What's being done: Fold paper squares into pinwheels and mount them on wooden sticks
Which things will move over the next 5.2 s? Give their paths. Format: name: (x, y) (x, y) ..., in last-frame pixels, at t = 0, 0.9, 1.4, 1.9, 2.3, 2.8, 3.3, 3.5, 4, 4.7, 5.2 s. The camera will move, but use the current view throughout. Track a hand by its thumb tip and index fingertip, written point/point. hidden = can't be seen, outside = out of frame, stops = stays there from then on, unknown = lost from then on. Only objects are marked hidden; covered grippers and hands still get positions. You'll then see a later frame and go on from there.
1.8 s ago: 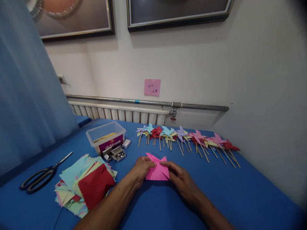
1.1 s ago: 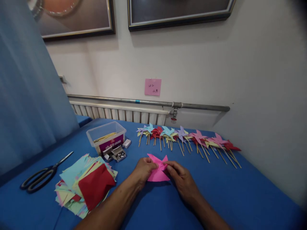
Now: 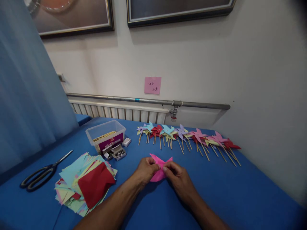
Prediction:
pink paper pinwheel: (160, 167) (161, 168) (161, 167) (154, 162) (155, 161) (159, 163) (160, 163) (159, 163) (162, 167) (165, 167) (166, 166)
left hand: (162, 167)/(157, 167) (163, 167)/(157, 168) (163, 165)/(157, 166) (156, 158)/(151, 159) (158, 159)/(154, 160) (162, 163)/(161, 161) (163, 165)/(162, 163) (163, 165)/(160, 164) (165, 167)/(162, 166) (166, 167)/(160, 169) (159, 163)/(157, 166)
right hand: (163, 166)/(163, 172) (162, 166)/(163, 172) (162, 165)/(165, 154) (162, 168)/(163, 156) (159, 171)/(157, 170) (162, 164)/(163, 170) (162, 165)/(164, 173) (162, 164)/(165, 168) (162, 166)/(160, 164) (163, 165)/(163, 166) (165, 163)/(165, 166)

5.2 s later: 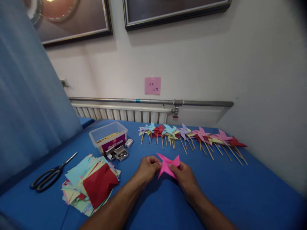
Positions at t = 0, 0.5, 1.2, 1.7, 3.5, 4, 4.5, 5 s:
left hand: (161, 163)/(159, 166) (122, 153)/(123, 154) (122, 149)/(122, 150) (141, 159)/(143, 161) (162, 169)/(164, 172) (160, 168)/(162, 172) (159, 167)/(160, 170) (164, 167)/(159, 166)

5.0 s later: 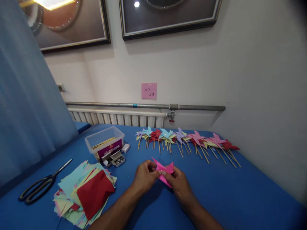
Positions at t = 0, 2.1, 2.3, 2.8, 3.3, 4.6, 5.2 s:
wooden stick: hidden hidden (132, 140) (156, 169) (156, 173) stops
left hand: (162, 172)/(156, 171) (109, 132)/(108, 134) (130, 143)/(133, 143) (156, 170)/(155, 173) (156, 174)/(158, 176) stops

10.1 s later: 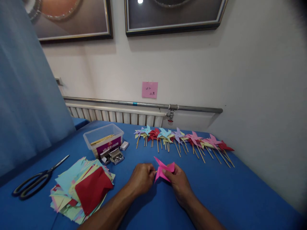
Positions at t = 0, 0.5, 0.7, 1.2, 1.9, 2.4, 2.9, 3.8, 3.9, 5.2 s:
pink paper pinwheel: (163, 169) (163, 170) (163, 169) (155, 155) (153, 151) (150, 150) (149, 150) (227, 137) (233, 139) (227, 144)
wooden stick: (155, 171) (156, 172) (155, 171) (150, 163) (150, 171) (152, 169) (153, 169) (230, 151) (238, 153) (233, 157)
metal thumbtack: hidden hidden hidden (154, 154) (152, 151) (150, 149) (148, 150) (225, 137) (232, 139) hidden
left hand: (153, 172)/(155, 177) (154, 172)/(155, 177) (153, 172)/(155, 177) (153, 161)/(150, 164) (155, 160)/(150, 163) (154, 160)/(151, 163) (155, 161)/(152, 164) (160, 166)/(156, 168) (160, 167)/(156, 169) (161, 168)/(157, 171)
right hand: (161, 168)/(165, 169) (161, 168)/(166, 169) (161, 168)/(165, 168) (165, 165)/(164, 168) (150, 181)/(149, 186) (154, 177)/(152, 181) (156, 178)/(155, 181) (231, 158)/(228, 162) (241, 160)/(239, 164) (185, 166)/(184, 172)

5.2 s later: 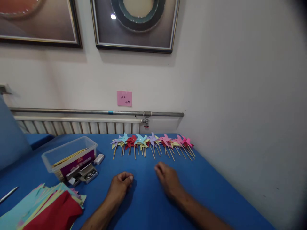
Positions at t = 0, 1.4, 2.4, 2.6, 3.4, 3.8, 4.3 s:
red paper square: (57, 215) (57, 219) (102, 160) (131, 164) (137, 185) (136, 182) (137, 183)
left hand: (136, 174)/(133, 178) (37, 225)/(30, 222) (102, 159)/(100, 161) (120, 159)/(117, 163) (134, 174)/(131, 175) stops
right hand: (156, 167)/(157, 172) (124, 192)/(132, 204) (129, 183)/(131, 195) (139, 172)/(131, 172) (137, 175)/(132, 176) (136, 177)/(134, 177) (139, 173)/(136, 177)

